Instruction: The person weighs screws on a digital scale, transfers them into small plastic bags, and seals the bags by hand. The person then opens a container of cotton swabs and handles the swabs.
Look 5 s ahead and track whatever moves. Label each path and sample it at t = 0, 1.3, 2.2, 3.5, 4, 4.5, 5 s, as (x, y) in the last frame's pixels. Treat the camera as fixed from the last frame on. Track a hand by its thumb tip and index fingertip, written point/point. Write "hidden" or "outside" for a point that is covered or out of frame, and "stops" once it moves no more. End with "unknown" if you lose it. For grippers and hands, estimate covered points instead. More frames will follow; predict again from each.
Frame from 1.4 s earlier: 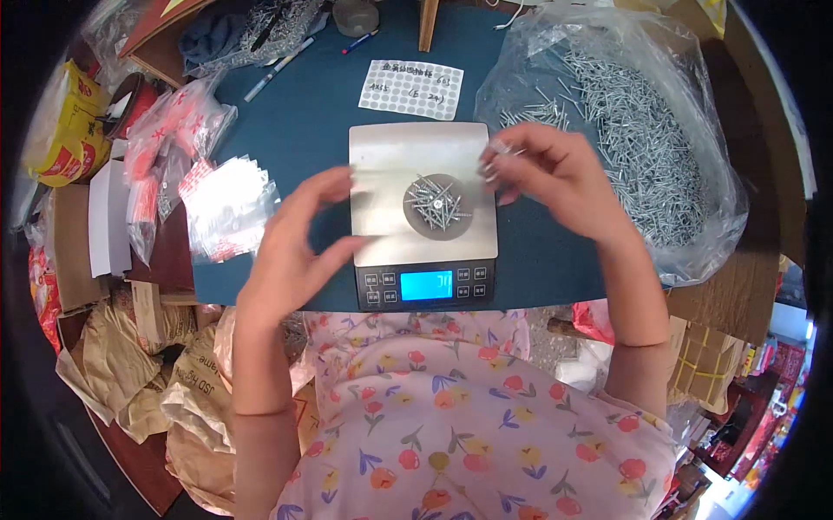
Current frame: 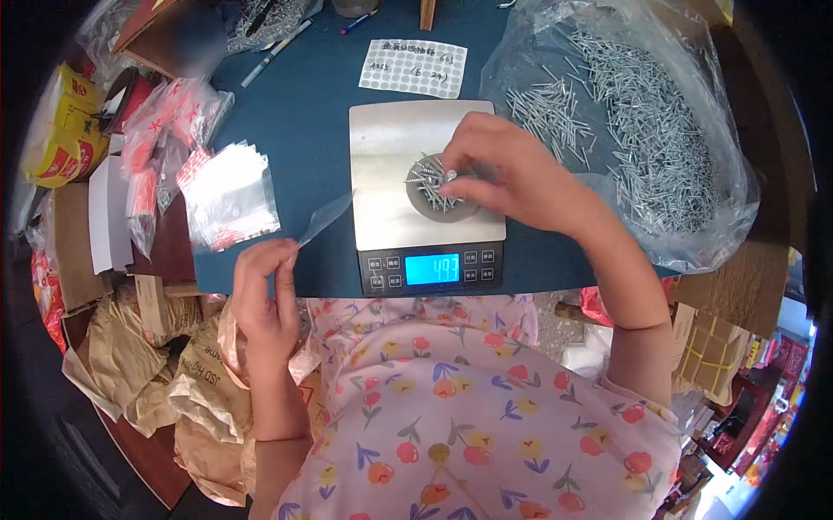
small clear zip bag: (325, 217) (392, 288) (348, 242) (386, 221) (397, 308) (410, 311) (282, 325)
bunch of silver screws: (432, 183) (432, 183) (432, 183) (382, 227) (384, 318) (415, 305) (282, 325)
left hand: (285, 258)/(287, 250) (399, 293)/(384, 283) (375, 283)/(326, 291) (367, 247)/(367, 242) (415, 307)/(419, 286) (401, 332)/(371, 328) (266, 336)/(259, 322)
right hand: (454, 192)/(454, 170) (400, 278)/(411, 252) (476, 200)/(463, 132) (453, 213)/(441, 143) (453, 310)/(464, 295) (467, 326)/(479, 308) (537, 124)/(544, 82)

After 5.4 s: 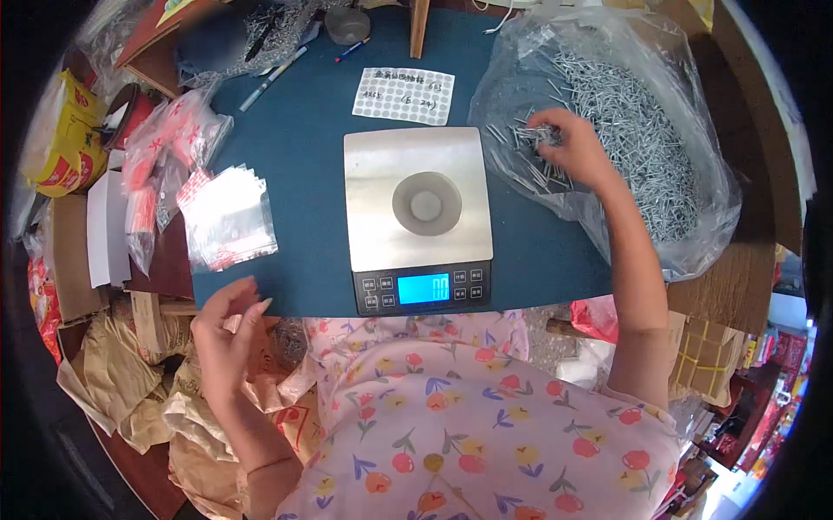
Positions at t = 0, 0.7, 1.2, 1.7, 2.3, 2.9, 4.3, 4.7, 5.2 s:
small translucent plastic cup: (427, 203) (427, 203) (427, 203) (427, 203) (427, 203) (427, 203) (427, 203) (425, 199) (435, 234)
small clear zip bag: hidden (280, 219) (292, 225) (294, 225) (291, 221) (294, 218) (313, 255) (352, 240) (413, 259)
stack of clear zip bags: (228, 217) (236, 217) (237, 220) stops
bunch of silver screws: (540, 134) (583, 116) (449, 173) (421, 203) (422, 210) (422, 210) (422, 210) (419, 201) (418, 248)
left hand: (257, 305)/(247, 283) (285, 228)/(270, 194) (294, 232)/(280, 197) (290, 234)/(276, 198) (280, 262)/(285, 241) (302, 249)/(301, 244) (333, 287)/(303, 297) (355, 284)/(347, 275) (417, 283)/(423, 263)
right hand: (541, 147)/(532, 122) (587, 91)/(570, 88) (429, 143)/(420, 143) (407, 180)/(398, 180) (547, 119)/(548, 112) (439, 191)/(423, 187) (522, 144)/(523, 119) (450, 239)/(421, 170) (453, 257)/(404, 230)

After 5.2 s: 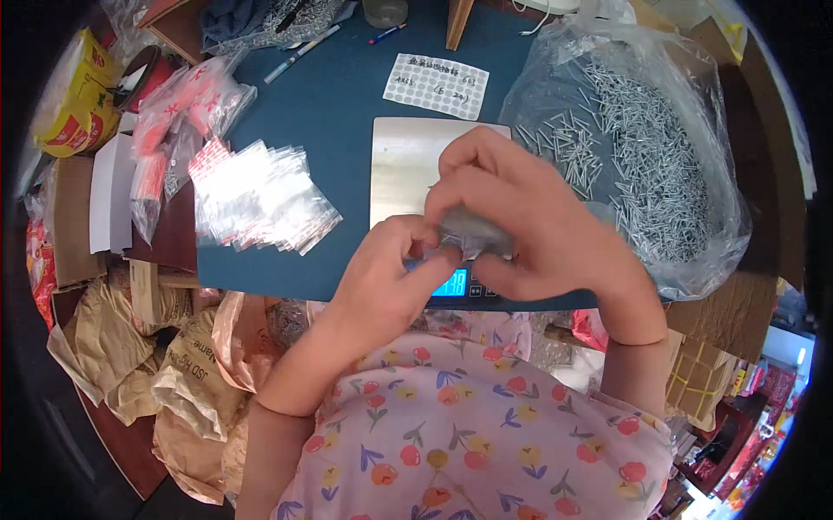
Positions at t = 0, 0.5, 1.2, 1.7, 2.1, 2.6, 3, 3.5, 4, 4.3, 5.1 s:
small translucent plastic cup: (471, 229) (465, 177) stops
small clear zip bag: (440, 252) (412, 230) (428, 311) (428, 328) hidden hidden hidden hidden hidden hidden hidden
bunch of silver screws: (456, 242) (408, 234) (409, 326) (432, 322) hidden hidden hidden hidden hidden hidden hidden
left hand: (442, 277)/(451, 258) (392, 248)/(396, 245) (432, 323)/(437, 308) (374, 343)/(372, 340) (328, 431)/(328, 422) outside outside outside outside (390, 289)/(414, 295) (379, 287)/(397, 291)
right hand: (487, 254)/(445, 221) (473, 218)/(469, 152) (465, 319)/(478, 311) (480, 355)/(480, 338) (566, 178)/(557, 156) (550, 200)/(543, 189) (558, 201)/(551, 191) (558, 204)/(553, 194) (569, 196)/(564, 187) (584, 185)/(580, 174) (582, 187)/(577, 176)

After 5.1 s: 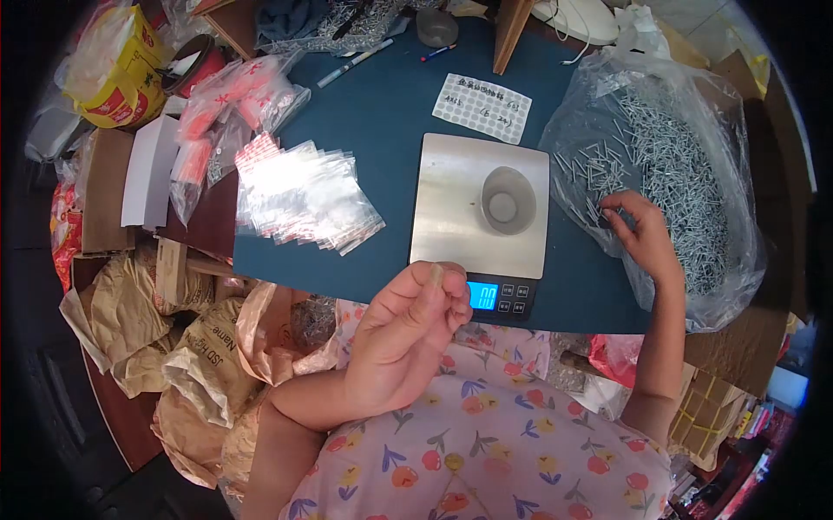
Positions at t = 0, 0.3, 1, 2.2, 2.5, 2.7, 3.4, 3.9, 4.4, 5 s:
small clear zip bag: hidden hidden hidden hidden hidden (356, 205) (350, 204) (351, 205) (352, 234) (477, 366)
bunch of silver screws: hidden hidden (593, 180) (500, 202) stops
left hand: (429, 286)/(446, 291) (429, 289)/(439, 303) (433, 265)/(481, 282) (382, 267)/(373, 257) (346, 254)/(343, 260) (357, 248)/(355, 239) (350, 242)/(353, 229) (342, 236)/(345, 225) (316, 249)/(321, 237) (472, 408)/(475, 380)
right hand: (611, 215)/(607, 204) (612, 216)/(608, 204) (596, 202)/(591, 155) (569, 192)/(567, 167) (597, 204)/(602, 173) (586, 195)/(588, 169) (564, 189)/(561, 170) (570, 184)/(563, 166) (524, 196)/(515, 177) (496, 386)/(488, 374)

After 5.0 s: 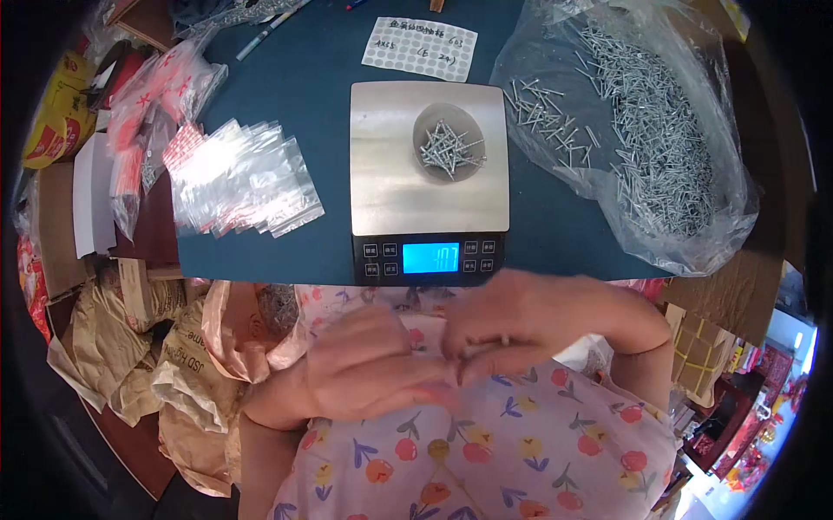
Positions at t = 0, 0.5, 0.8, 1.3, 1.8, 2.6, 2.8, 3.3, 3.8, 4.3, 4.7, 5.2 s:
small translucent plastic cup: (448, 142) (448, 142) (448, 142) (473, 174) (470, 224) (446, 171) stops
small clear zip bag: (436, 357) (453, 372) (416, 302) (405, 245) (418, 242) (430, 307) (437, 307) (437, 327) (267, 319) hidden hidden hidden
bunch of silver screws: (448, 148) (448, 148) (448, 148) (464, 178) (418, 242) (424, 276) (426, 286) (431, 312) (267, 318) hidden hidden hidden
left hand: (442, 400)/(438, 371) (430, 417)/(413, 408) (413, 351)/(398, 343) (396, 282)/(402, 272) (410, 280)/(429, 266) (434, 317)/(442, 299) (432, 322)/(435, 310) (400, 356)/(376, 352) (254, 335)/(243, 335) (244, 256)/(238, 232) (277, 192)/(277, 163) (285, 193)/(286, 163)
right hand: (465, 374)/(454, 360) (495, 339)/(499, 327) (548, 136)/(556, 103) (465, 223)/(443, 133) (490, 263)/(434, 193) (469, 318)/(484, 305) (460, 332)/(478, 312) (459, 377)/(500, 350) (628, 74)/(624, 68) (697, 49)/(701, 35) (612, 45)/(623, 38) (605, 46)/(623, 39)

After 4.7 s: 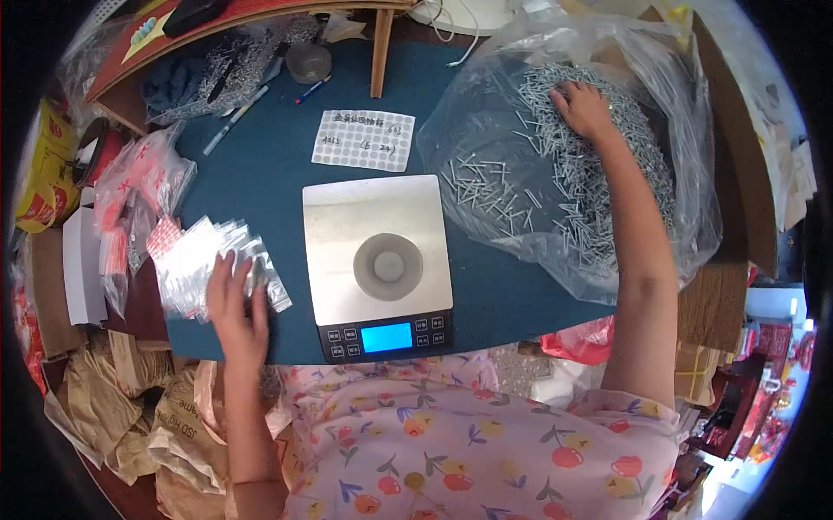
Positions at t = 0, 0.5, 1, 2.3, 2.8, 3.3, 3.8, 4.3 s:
bunch of silver screws: hidden hidden hidden hidden (507, 180) (513, 169) (553, 143) (389, 254)
right hand: (550, 97)/(561, 86) (543, 99)/(561, 87) (544, 111)/(558, 92) (520, 145)/(539, 138) (503, 203)/(501, 163) (521, 181)/(514, 161) (543, 142)/(540, 129) (398, 255)/(377, 239)

